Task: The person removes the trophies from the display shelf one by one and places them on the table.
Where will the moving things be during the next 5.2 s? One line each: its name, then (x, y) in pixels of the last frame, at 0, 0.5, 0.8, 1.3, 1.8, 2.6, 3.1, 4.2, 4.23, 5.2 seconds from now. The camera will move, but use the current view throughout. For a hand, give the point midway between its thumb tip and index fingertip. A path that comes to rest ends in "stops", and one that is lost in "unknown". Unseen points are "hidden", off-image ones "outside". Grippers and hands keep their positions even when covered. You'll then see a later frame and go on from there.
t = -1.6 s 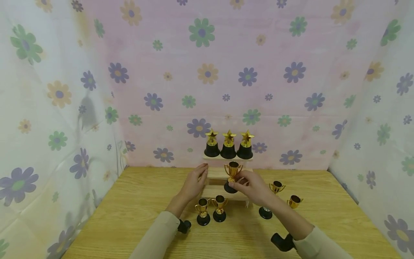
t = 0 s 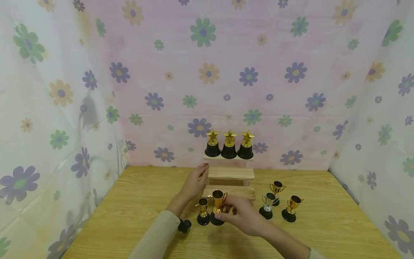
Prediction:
gold cup trophy: (218, 207) (213, 218) (211, 223) (211, 227) stops
right hand: (210, 213) (206, 224) (205, 229) (206, 233) (207, 234) (216, 230) (227, 214) (249, 178) (250, 177) (248, 150)

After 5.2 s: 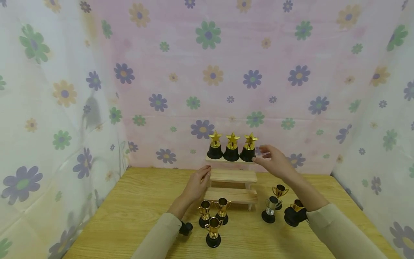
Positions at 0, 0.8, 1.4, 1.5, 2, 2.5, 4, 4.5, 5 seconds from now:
gold star trophy: (249, 148) (249, 148) (249, 148) (249, 148) (249, 148) (252, 149) (253, 168) (249, 181) (244, 194)
right hand: (251, 153) (247, 148) (245, 148) (245, 147) (246, 147) (249, 149) (246, 170) (242, 183) (238, 193)

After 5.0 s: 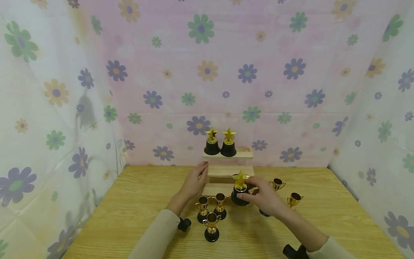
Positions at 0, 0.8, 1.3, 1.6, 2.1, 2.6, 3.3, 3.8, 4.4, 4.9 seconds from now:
gold star trophy: (241, 189) (237, 204) (238, 209) stops
right hand: (235, 188) (233, 205) (233, 210) (233, 212) (233, 213) (239, 210) (250, 209) (251, 192) (246, 161) (243, 150)

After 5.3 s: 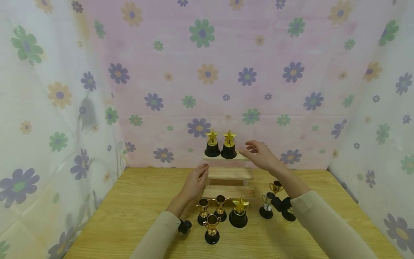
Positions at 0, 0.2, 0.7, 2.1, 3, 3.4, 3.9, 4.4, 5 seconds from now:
gold star trophy: (229, 145) (229, 145) (229, 145) (228, 146) (231, 145) (234, 147) (239, 153) (246, 159) (251, 168)
right hand: (238, 147) (235, 147) (228, 147) (225, 148) (226, 148) (229, 152) (234, 159) (241, 163) (245, 173)

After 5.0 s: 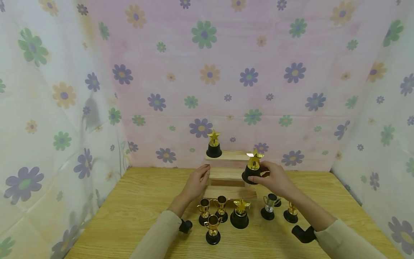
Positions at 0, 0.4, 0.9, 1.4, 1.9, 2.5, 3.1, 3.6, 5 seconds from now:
gold star trophy: (252, 168) (255, 176) (258, 186) (257, 205) (249, 221) (238, 234) (237, 237) stops
right hand: (246, 173) (250, 181) (252, 191) (252, 206) (245, 222) (234, 237) (231, 238) (233, 240) (256, 195)

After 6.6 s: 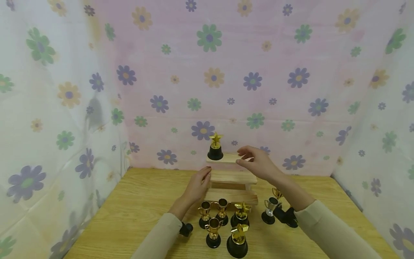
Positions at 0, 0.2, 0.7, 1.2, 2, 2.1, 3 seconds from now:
right hand: (233, 156) (228, 153) (223, 150) (218, 150) stops

